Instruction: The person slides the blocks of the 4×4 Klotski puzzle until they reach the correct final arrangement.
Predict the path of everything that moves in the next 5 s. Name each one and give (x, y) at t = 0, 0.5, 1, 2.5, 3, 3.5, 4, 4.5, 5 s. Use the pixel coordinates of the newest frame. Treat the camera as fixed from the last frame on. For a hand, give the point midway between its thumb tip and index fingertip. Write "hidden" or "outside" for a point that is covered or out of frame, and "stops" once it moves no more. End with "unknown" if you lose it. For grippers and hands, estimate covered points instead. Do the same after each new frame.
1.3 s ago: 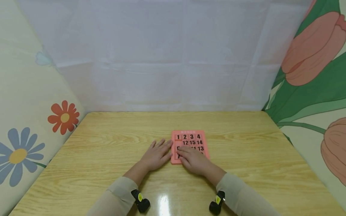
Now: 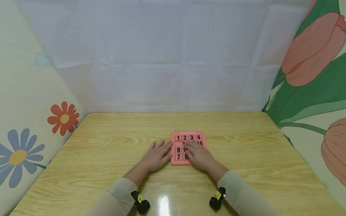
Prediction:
pink number 15 tile: (192, 143) (192, 143) (192, 143) (190, 143) (187, 144) stops
right hand: (174, 147) (170, 147) (167, 147) (176, 147) (174, 147) (172, 147) (178, 146) (187, 145) (185, 146)

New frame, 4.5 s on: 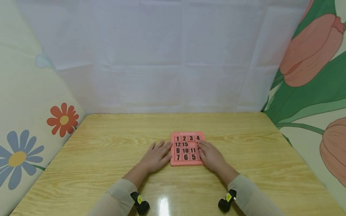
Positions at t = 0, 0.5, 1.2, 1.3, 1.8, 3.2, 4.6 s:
right hand: (186, 146) (184, 147) (179, 147) (179, 147) (183, 148) (185, 152) (187, 153)

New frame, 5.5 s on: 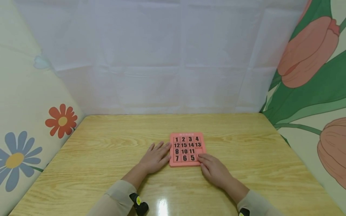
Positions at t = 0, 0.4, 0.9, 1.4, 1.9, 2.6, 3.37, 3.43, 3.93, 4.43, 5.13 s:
pink number 5 tile: (192, 158) (192, 158) (192, 158) (192, 158) (193, 158) (195, 158) (200, 158) stops
right hand: (187, 160) (187, 158) (186, 155) (185, 153) (179, 160) (181, 162) (186, 162) (186, 161) (176, 161) unknown

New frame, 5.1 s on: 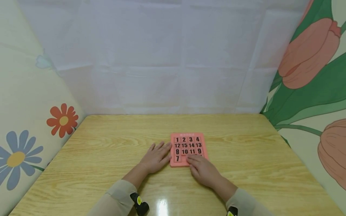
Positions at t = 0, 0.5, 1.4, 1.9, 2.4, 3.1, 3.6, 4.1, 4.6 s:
pink number 7 tile: (178, 158) (178, 158) (178, 159) (180, 158) (184, 158) (186, 158) hidden hidden hidden
right hand: (176, 161) (180, 161) (169, 161) (167, 161) (172, 161) (174, 160) (167, 156) (166, 155) (166, 158)

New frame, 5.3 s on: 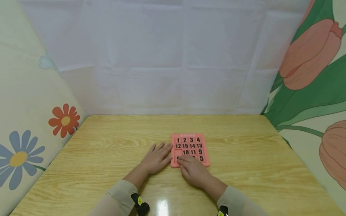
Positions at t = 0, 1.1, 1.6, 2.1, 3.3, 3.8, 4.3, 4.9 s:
pink number 15 tile: (185, 146) (185, 146) (185, 146) (185, 146) (185, 146) (182, 146) (179, 146) (178, 146)
right hand: (167, 161) (166, 149) (167, 152) (167, 155) (172, 149) (170, 150) (166, 149) (169, 149)

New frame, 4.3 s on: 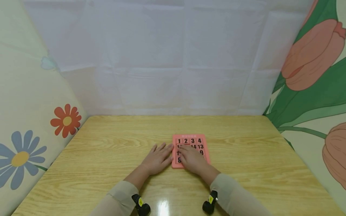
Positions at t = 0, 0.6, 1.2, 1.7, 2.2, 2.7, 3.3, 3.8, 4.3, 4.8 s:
pink number 14 tile: (194, 146) (194, 146) (193, 147) (191, 147) (187, 147) stops
pink number 13 tile: (201, 146) (201, 146) (201, 146) (201, 146) (201, 146) (201, 146) (200, 147) (199, 147) (197, 146) (194, 147)
right hand: (167, 150) (170, 150) (179, 149) (177, 150) (173, 150) (172, 150) (185, 149) (186, 149) (183, 149) (180, 150)

